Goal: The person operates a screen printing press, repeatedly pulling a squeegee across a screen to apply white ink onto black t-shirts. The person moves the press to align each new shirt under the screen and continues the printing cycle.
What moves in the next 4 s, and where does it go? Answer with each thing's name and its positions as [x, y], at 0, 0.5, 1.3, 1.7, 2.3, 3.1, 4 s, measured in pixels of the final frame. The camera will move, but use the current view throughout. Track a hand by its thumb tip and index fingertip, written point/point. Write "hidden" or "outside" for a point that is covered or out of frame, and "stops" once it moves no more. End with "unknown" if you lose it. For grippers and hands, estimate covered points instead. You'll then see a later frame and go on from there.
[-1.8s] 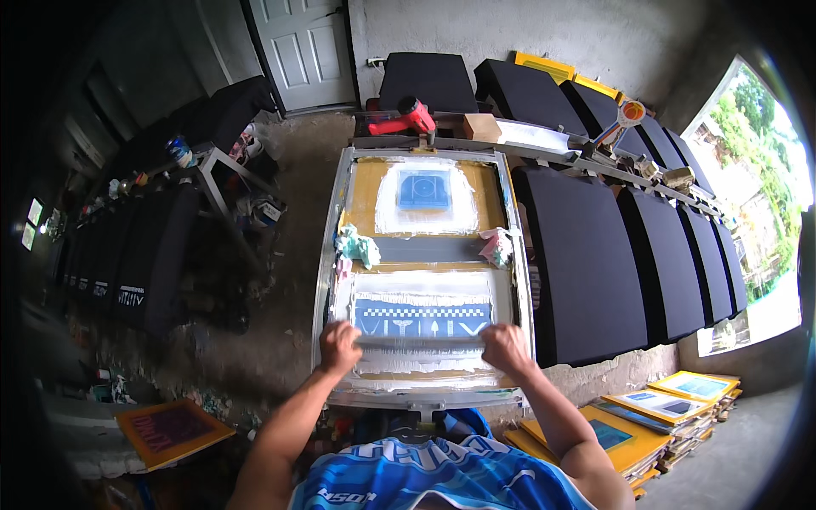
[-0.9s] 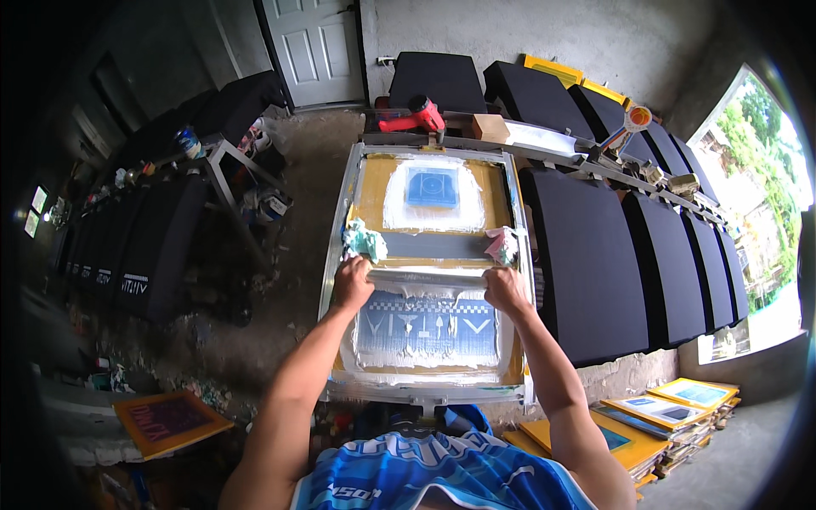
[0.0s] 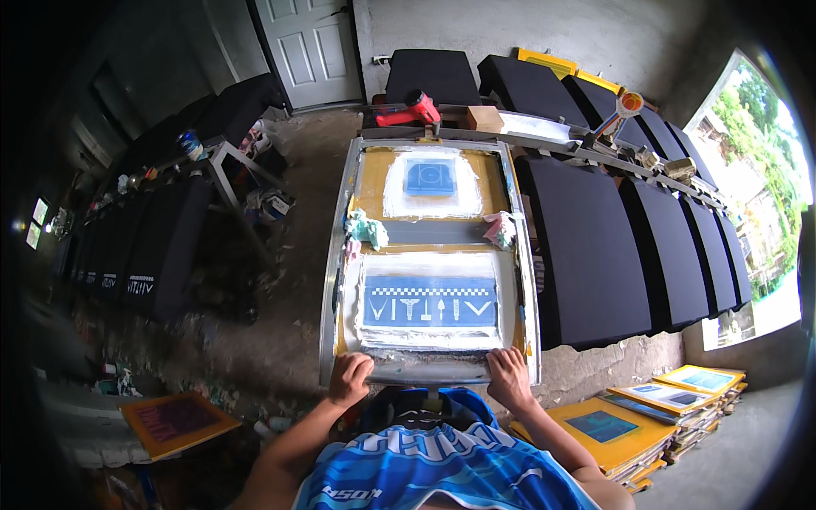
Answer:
long metal squeegee: [427, 370] [417, 374] [515, 337] [508, 355] [553, 356] [556, 336] [595, 332]
metal-framed printing screen: [430, 247] [420, 244] [512, 211] [507, 227] [549, 207] [551, 215] [591, 225]
crumpled mint-green rag: [367, 231] [367, 231] [434, 197] [429, 210] [452, 192] [468, 204] [505, 205]
left hand: [365, 370]/[372, 363] [310, 330]/[313, 347] [416, 290]/[416, 313] [405, 313]/[405, 334] [436, 307]/[437, 332] [459, 297]/[460, 315] [522, 301]/[521, 319]
right hand: [494, 374]/[489, 355] [530, 342]/[527, 345] [602, 301]/[595, 301] [598, 322]/[594, 318] [643, 317]/[636, 314] [633, 303]/[626, 309] [658, 302]/[652, 303]

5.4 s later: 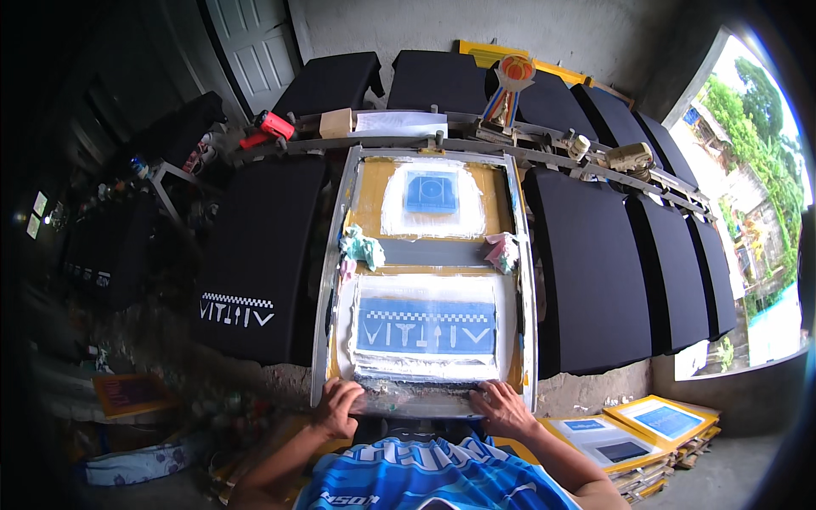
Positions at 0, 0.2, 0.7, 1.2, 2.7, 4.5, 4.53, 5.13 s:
long metal squeegee: [418, 402] [421, 388] [417, 290] [418, 340] [412, 287] [421, 434] [420, 434] [420, 445]
metal-framed printing screen: [428, 268] [428, 268] [428, 268] [428, 268] [428, 268] [428, 268] [428, 268] [423, 321]
left hand: [348, 408]/[358, 389] [358, 386]/[363, 378] [349, 288]/[353, 287] [350, 334]/[354, 333] [347, 286]/[349, 283] [349, 437]/[361, 432] [346, 436]/[355, 430] [305, 396]/[309, 411]
right hand: [482, 416]/[473, 393] [487, 394]/[481, 373] [484, 295]/[480, 294] [489, 340]/[483, 340] [477, 294]/[474, 293] [487, 443]/[483, 425] [487, 445]/[484, 425] [535, 418]/[526, 422]

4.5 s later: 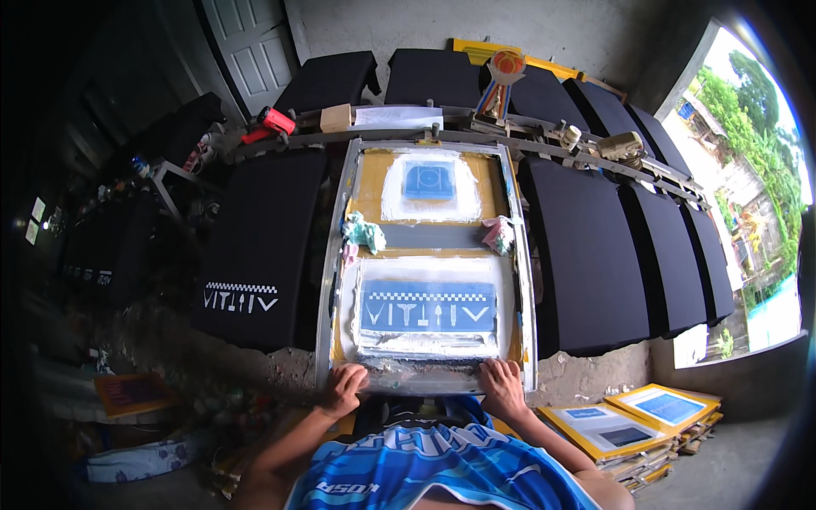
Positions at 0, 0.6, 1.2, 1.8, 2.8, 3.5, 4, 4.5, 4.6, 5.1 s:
long metal squeegee: [423, 381] [423, 398] [350, 414] [353, 390] [381, 343] [367, 335] [368, 318] [360, 320] [355, 332] [360, 324]
metal-framed printing screen: [428, 252] [425, 271] [338, 273] [347, 244] [383, 184] [368, 186] [373, 183] [368, 182] [361, 195] [364, 200]
crumpled mint-green rag: [365, 233] [365, 233] [283, 250] [289, 229] [321, 176] [311, 179] [318, 175] [313, 177] [307, 188] [315, 191]
left hand: [353, 381]/[362, 372] [315, 348]/[317, 365] [240, 359]/[243, 375] [246, 332]/[247, 351] [262, 278]/[257, 298] [260, 273]/[259, 293] [271, 260]/[270, 279] [263, 259]/[263, 279] [257, 271]/[259, 290] [268, 272]/[268, 288]
right hand: [487, 390]/[483, 368] [532, 367]/[524, 373] [467, 388]/[460, 384] [471, 357]/[465, 357] [516, 300]/[507, 303] [489, 286]/[482, 295] [484, 271]/[479, 284] [483, 269]/[479, 285] [476, 284]/[472, 299] [466, 282]/[465, 295]

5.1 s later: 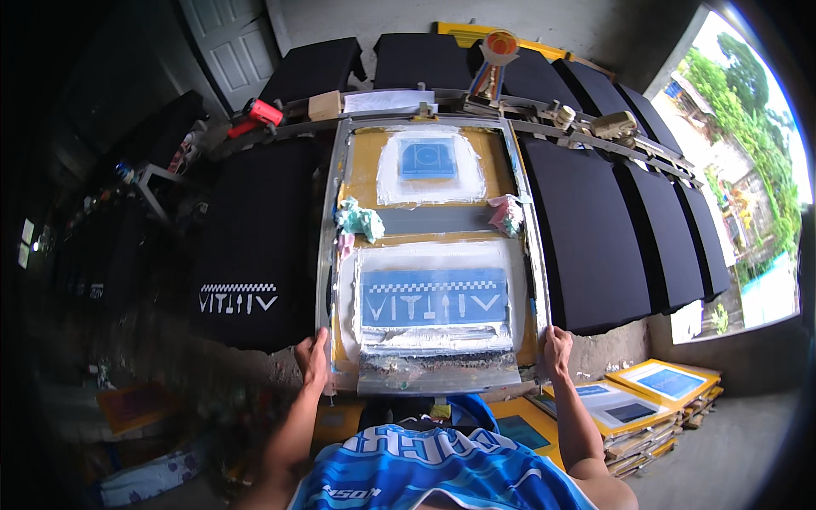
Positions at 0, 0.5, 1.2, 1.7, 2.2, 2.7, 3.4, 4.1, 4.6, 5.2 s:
long metal squeegee: [439, 379] [389, 336] [351, 306] [320, 325] [354, 304] [400, 356] [506, 405] [514, 383] [517, 372] [514, 374]
metal-framed printing screen: [432, 237] [397, 216] [369, 195] [349, 207] [375, 190] [404, 212] [484, 261] [491, 248] stops
crumpled mint-green rag: [360, 221] [328, 198] [303, 177] [280, 190] [306, 173] [329, 196] [416, 247] [424, 232] [426, 225] [426, 225]
left hand: [320, 333]/[322, 351] [290, 287]/[289, 304] [259, 259]/[254, 276] [233, 275]/[231, 290] [260, 256]/[261, 271] [281, 303]/[280, 322] [394, 378]/[391, 397] [411, 351]/[407, 372] [420, 338]/[418, 358] [423, 332]/[417, 347]
right hand: [548, 328]/[543, 338] [497, 287]/[495, 302] [463, 257]/[458, 272] [433, 275]/[428, 290] [473, 251]/[469, 266] [529, 297]/[525, 313] [602, 354]/[596, 367] [602, 335]/[595, 342] [601, 322]/[595, 329] [598, 318]/[595, 329]

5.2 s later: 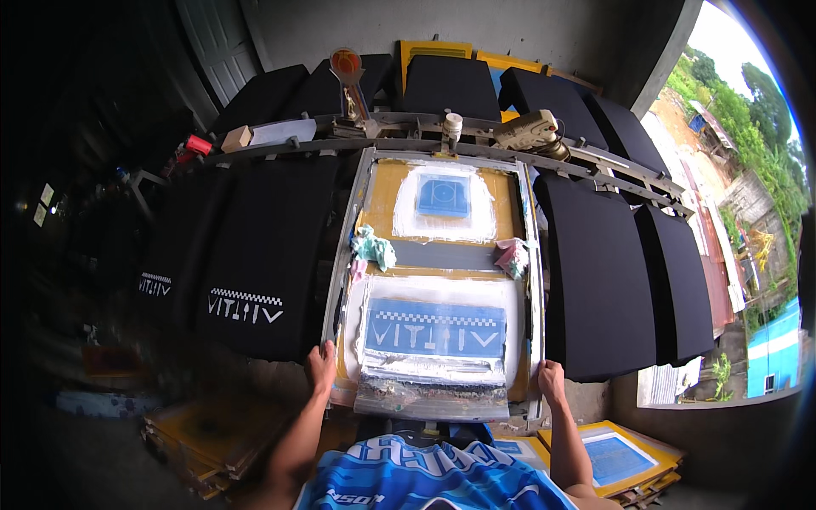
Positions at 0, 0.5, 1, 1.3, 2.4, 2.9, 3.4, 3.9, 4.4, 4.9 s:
long metal squeegee: [431, 404] [431, 404] [425, 401] [431, 366] [433, 312] [439, 288] [439, 319] [433, 367] [418, 298] [454, 317]
left hand: [330, 341]/[327, 356] [325, 352]/[321, 356] [366, 398]/[371, 391] [363, 361]/[370, 360] [371, 300]/[375, 299] [376, 282]/[379, 281] [375, 311]/[379, 311] [369, 356]/[373, 355] [354, 297]/[358, 297] [387, 323]/[396, 317]
right hand: [543, 360]/[539, 372] [532, 362]/[534, 364] [485, 413]/[478, 391] [496, 373]/[492, 371] [493, 313]/[490, 312] [499, 297]/[497, 294] [504, 327]/[500, 323] [500, 367]/[496, 364] [482, 298]/[478, 297] [521, 305]/[512, 302]

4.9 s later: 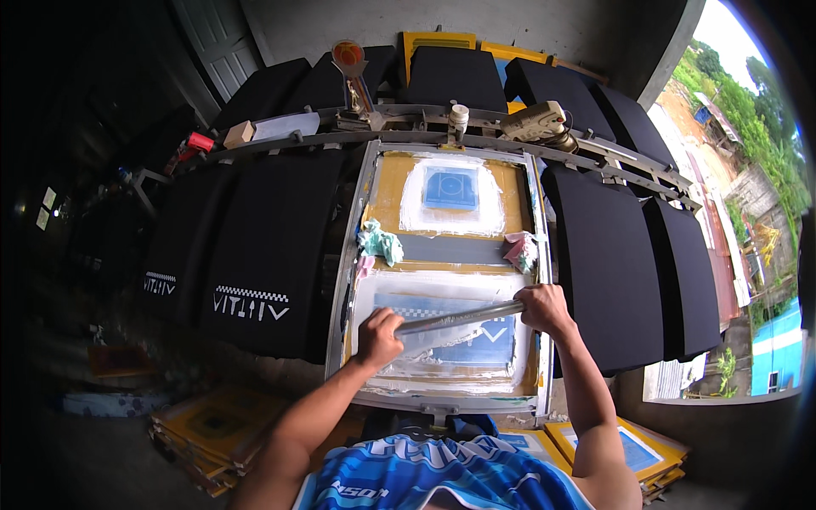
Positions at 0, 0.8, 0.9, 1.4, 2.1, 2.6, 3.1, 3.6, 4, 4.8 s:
long metal squeegee: [459, 319] [452, 295] [454, 294] [449, 298] [444, 288] [444, 288] [438, 340] [458, 315] [472, 326] [441, 325]
crumpled mint-green rag: [380, 244] [386, 224] [387, 224] [376, 217] [376, 230] stops
left hand: [389, 330]/[398, 324] [375, 223]/[369, 222] [376, 225]/[369, 222] [382, 234]/[386, 226] [378, 290]/[392, 276] [376, 277]/[381, 278] [373, 337]/[376, 335] [390, 314]/[394, 314] [405, 315]/[407, 319] [375, 317]/[378, 316]
right hand: [528, 308]/[519, 304] [522, 297]/[514, 290] [522, 297]/[515, 291] [520, 300]/[513, 294] [509, 298]/[505, 289] [510, 296]/[508, 292] [504, 344]/[501, 340] [527, 318]/[523, 314] [535, 333]/[531, 329] [508, 328]/[501, 324]

